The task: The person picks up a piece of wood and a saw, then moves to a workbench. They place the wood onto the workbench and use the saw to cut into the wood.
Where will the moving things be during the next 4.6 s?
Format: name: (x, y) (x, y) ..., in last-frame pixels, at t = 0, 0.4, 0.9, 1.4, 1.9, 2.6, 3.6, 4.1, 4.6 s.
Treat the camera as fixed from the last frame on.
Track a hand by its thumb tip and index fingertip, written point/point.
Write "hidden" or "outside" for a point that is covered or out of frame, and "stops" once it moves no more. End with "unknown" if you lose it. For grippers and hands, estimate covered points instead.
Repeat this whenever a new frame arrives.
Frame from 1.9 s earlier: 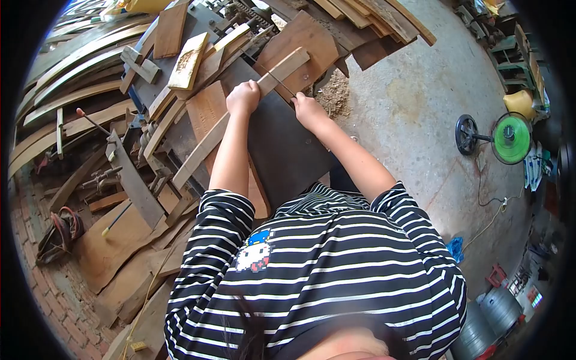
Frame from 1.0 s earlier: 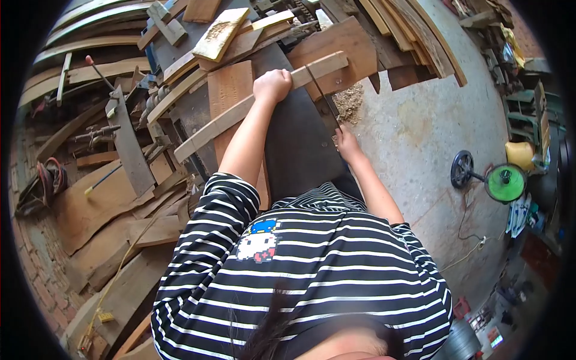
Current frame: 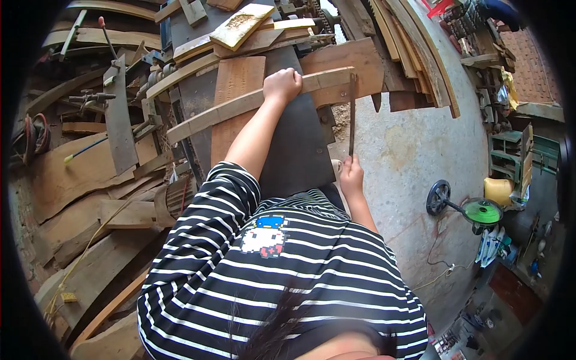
thin metal saw blade: (352, 115) (385, 156) (361, 146) (366, 158) (363, 131) (325, 98) (325, 98) (314, 69) (319, 79)
left hand: (297, 74)/(291, 81) (299, 78)/(298, 70) outside outside (358, 320)/(388, 311) (298, 73)/(291, 82) stops
right hand: (346, 157)/(345, 160) (369, 190)/(365, 193) (356, 195)/(354, 193) (357, 195)/(354, 196) (356, 192)/(354, 195) (333, 133)/(336, 134) (336, 136)/(339, 135) (326, 109)/(330, 109) (329, 117)/(331, 117)

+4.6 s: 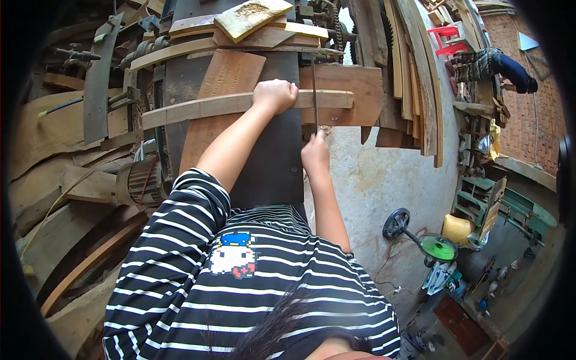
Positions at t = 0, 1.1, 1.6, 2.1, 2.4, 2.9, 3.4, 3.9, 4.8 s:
thin metal saw blade: (315, 97) (318, 127) (315, 102) (316, 113) (314, 98) (314, 91) (315, 96) (315, 112) (315, 96)
right hand: (313, 139)/(316, 139) (321, 166)/(320, 169) (313, 140)/(319, 137) (315, 149)/(315, 152) (314, 136)/(315, 139) (314, 123)/(313, 127) (314, 132)/(313, 135) (313, 146)/(312, 147) (315, 132)/(314, 134)

